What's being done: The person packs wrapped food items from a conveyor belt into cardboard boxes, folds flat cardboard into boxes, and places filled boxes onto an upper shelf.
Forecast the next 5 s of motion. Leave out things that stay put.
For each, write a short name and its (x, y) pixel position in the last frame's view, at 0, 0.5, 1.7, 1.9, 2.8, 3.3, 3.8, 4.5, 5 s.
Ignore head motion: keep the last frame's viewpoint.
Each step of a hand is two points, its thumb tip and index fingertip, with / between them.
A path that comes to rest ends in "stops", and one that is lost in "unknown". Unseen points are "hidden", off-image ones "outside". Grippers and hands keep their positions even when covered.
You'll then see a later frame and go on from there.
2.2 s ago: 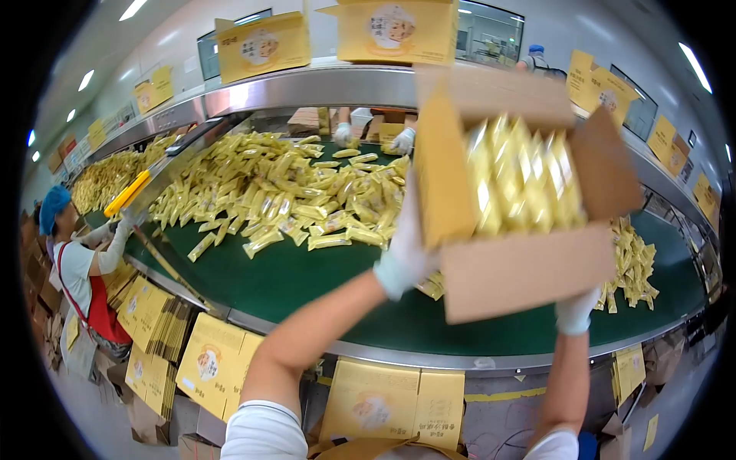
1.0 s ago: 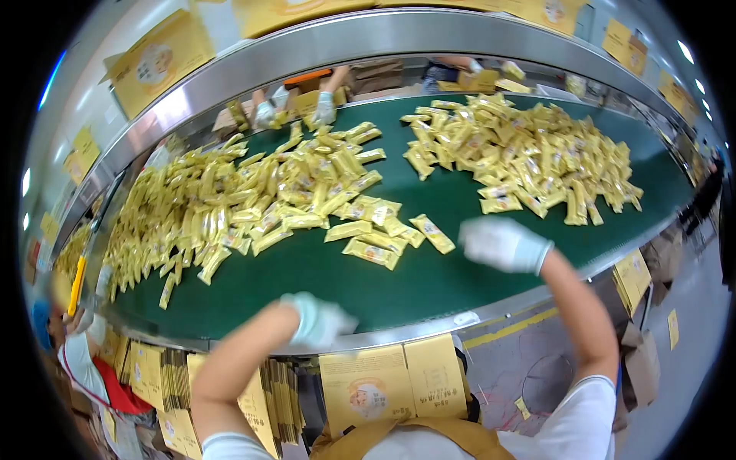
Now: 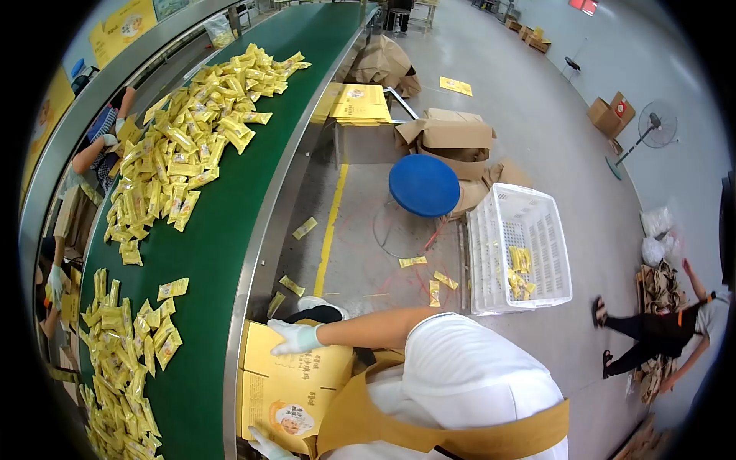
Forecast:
yellow folding cardboard box: (293, 385) (286, 379) (264, 269) (257, 255) (199, 191) (180, 222) (153, 246) (170, 210) (156, 219)
left hand: (256, 430)/(247, 425) (236, 419)/(216, 431) (241, 351)/(206, 327) (243, 350)/(205, 330) (240, 335)/(220, 311) stops
right hand: (274, 354)/(269, 321) (314, 356)/(298, 348) (299, 250)/(294, 253) (294, 232)/(292, 233) (210, 165)/(210, 165) (193, 207)/(191, 200) (177, 236)/(176, 228) (183, 189)/(183, 183) (162, 205)/(161, 197)

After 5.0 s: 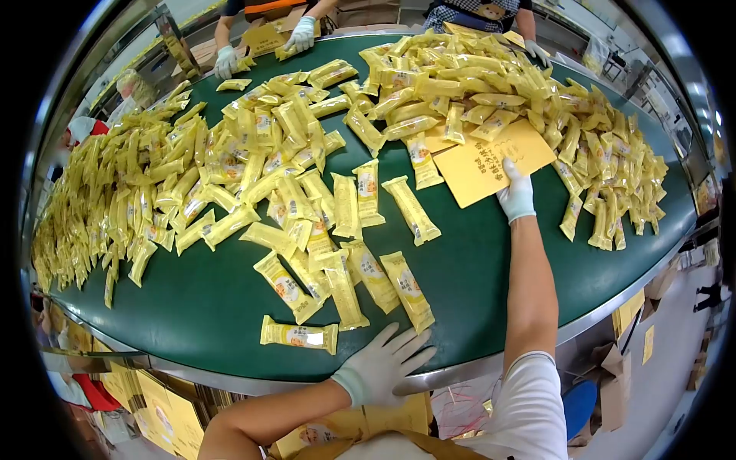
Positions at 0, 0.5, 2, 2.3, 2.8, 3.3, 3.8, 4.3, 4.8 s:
yellow folding cardboard box: (483, 155) (467, 191) (399, 382) outside outside outside outside outside (391, 458)
left hand: (407, 397)/(430, 350) (406, 400)/(427, 352) (302, 418)/(287, 390) outside outside outside outside outside outside
right hand: (506, 160)/(510, 148) (476, 218)/(482, 195) outside/(466, 452) outside/(478, 440) outside/(505, 445) outside outside outside/(415, 444) (465, 421)/(455, 400)

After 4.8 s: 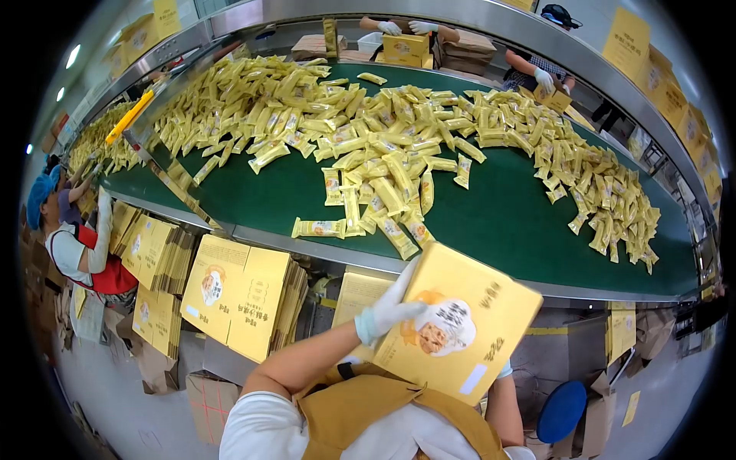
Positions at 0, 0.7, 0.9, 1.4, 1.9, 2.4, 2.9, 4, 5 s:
yellow folding cardboard box: (454, 324) (411, 321) (408, 319) stops
bunch of yellow snack packets: hidden hidden hidden hidden hidden (362, 221) (383, 222) (388, 224) (428, 236)
left hand: (422, 305)/(428, 266) (390, 307)/(380, 307) (374, 311)/(364, 313) (362, 268)/(354, 242) (375, 218)/(371, 195) (351, 225)/(340, 199) (380, 229)/(366, 215) (392, 248)/(381, 204) (419, 258)/(436, 217)
right hand: (502, 321)/(493, 309) (421, 328)/(460, 286) (443, 325)/(474, 291) (462, 261)/(469, 242) (414, 233)/(398, 209) (470, 251)/(476, 230) (469, 255)/(478, 241) (463, 258)/(485, 220) (472, 262)/(481, 227)

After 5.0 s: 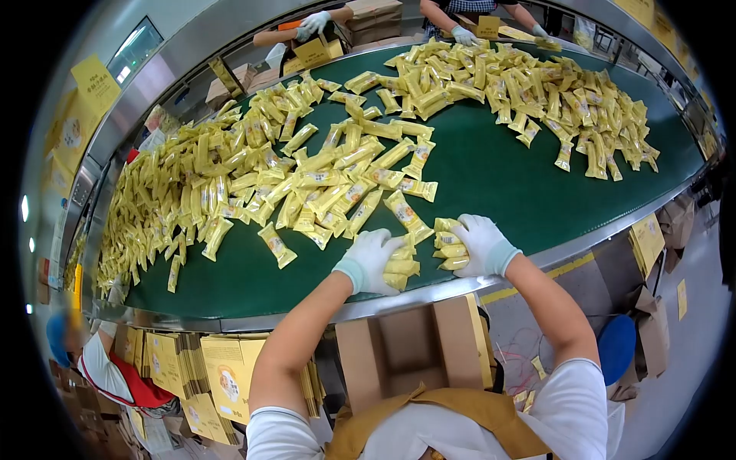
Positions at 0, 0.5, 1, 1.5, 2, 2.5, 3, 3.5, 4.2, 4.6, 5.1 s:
bunch of yellow snack packets: (453, 244) (448, 265) (402, 379) (403, 373) (403, 377) (418, 372) stops
bunch of yellow snack packets: (398, 261) (333, 260) (377, 360) (415, 339) (411, 331) stops
bunch of yellow snack packets: hidden hidden hidden hidden hidden hidden hidden (390, 255) (373, 268) (381, 241) (401, 216)
bunch of yellow snack packets: hidden hidden hidden hidden hidden hidden hidden (327, 252) (319, 244) (340, 231) (369, 238)
left hand: (396, 292)/(397, 237) (354, 281)/(308, 239) (386, 385)/(389, 309) (420, 357)/(409, 312) (426, 346)/(418, 309) (353, 299)/(367, 280) (348, 215)/(327, 192) (338, 273)/(330, 238) (326, 255)/(314, 242) (345, 252)/(333, 242) (364, 256)/(359, 237)
right hand: (458, 269)/(453, 225) (448, 309)/(451, 231) (415, 397)/(404, 372) (403, 374)/(392, 357) (408, 377)/(402, 368) (424, 294)/(412, 276) (372, 224)/(368, 184) (440, 254)/(427, 225) (394, 269)/(379, 269) (407, 256)/(403, 248) (420, 222)/(419, 216)

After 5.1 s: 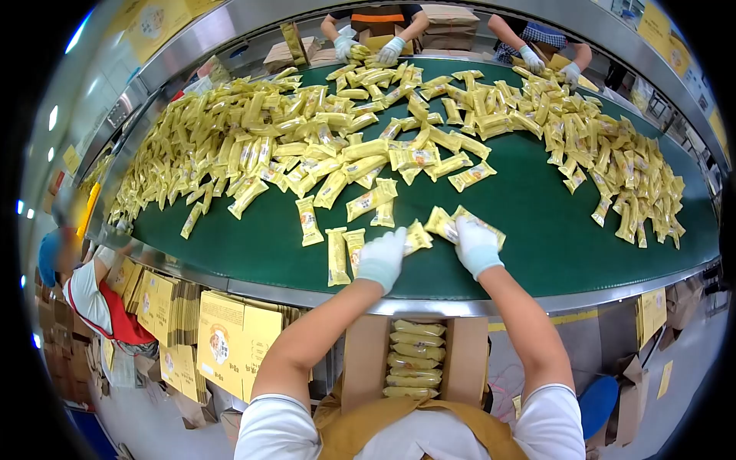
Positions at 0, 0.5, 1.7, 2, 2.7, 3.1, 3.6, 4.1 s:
bunch of yellow snack packets: (446, 227) (449, 253) (464, 256) (460, 310) (399, 391) (398, 394) (414, 381) (414, 381)
bunch of yellow snack packets: (412, 239) (403, 255) (394, 277) (374, 253) (429, 352) (431, 342) (415, 340) (415, 340)
left hand: (399, 255)/(398, 235) (407, 283)/(389, 231) (395, 309)/(386, 263) (388, 278)/(364, 240) (426, 368)/(431, 323) (417, 355)/(432, 319) (345, 246)/(332, 228) (363, 243)/(338, 223)
right hand: (460, 237)/(461, 231) (451, 284)/(470, 246) (460, 284)/(476, 246) (457, 352)/(467, 292) (411, 392)/(399, 374) (408, 406)/(406, 379) (454, 325)/(441, 317) (374, 226)/(365, 196)

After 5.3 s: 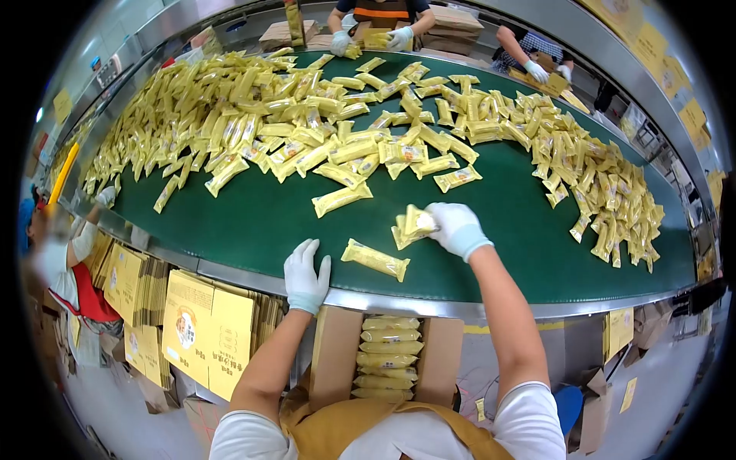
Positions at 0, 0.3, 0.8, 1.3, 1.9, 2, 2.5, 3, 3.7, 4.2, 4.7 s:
yellow folding cardboard box: (388, 359) (388, 359) (388, 359) (388, 359) (388, 359) (388, 359) (388, 359) (388, 359) (387, 359) (417, 294) outside
bunch of yellow snack packets: (391, 338) (391, 338) (391, 338) (391, 338) (391, 338) (391, 338) (391, 338) (391, 338) (394, 352) (434, 294) outside
bunch of yellow snack packets: (414, 225) (422, 228) (433, 246) (352, 277) (429, 257) (436, 256) (367, 390) (369, 391) (378, 395) (393, 313) outside
left hand: (326, 259)/(315, 242) (319, 258)/(311, 244) (317, 257)/(311, 247) (316, 256)/(310, 247) (315, 256)/(311, 250) (314, 256)/(311, 250) (317, 255)/(314, 257) (317, 257)/(314, 258) (328, 325)/(322, 307) (388, 355)/(357, 327) outside
right hand: (433, 232)/(432, 218) (438, 235)/(437, 222) (430, 271)/(447, 232) (362, 308)/(364, 262) (431, 282)/(448, 223) (431, 282)/(460, 218) (382, 410)/(370, 362) (380, 413)/(374, 361) (419, 353)/(429, 345) (469, 302)/(473, 306) (586, 42)/(570, 11)

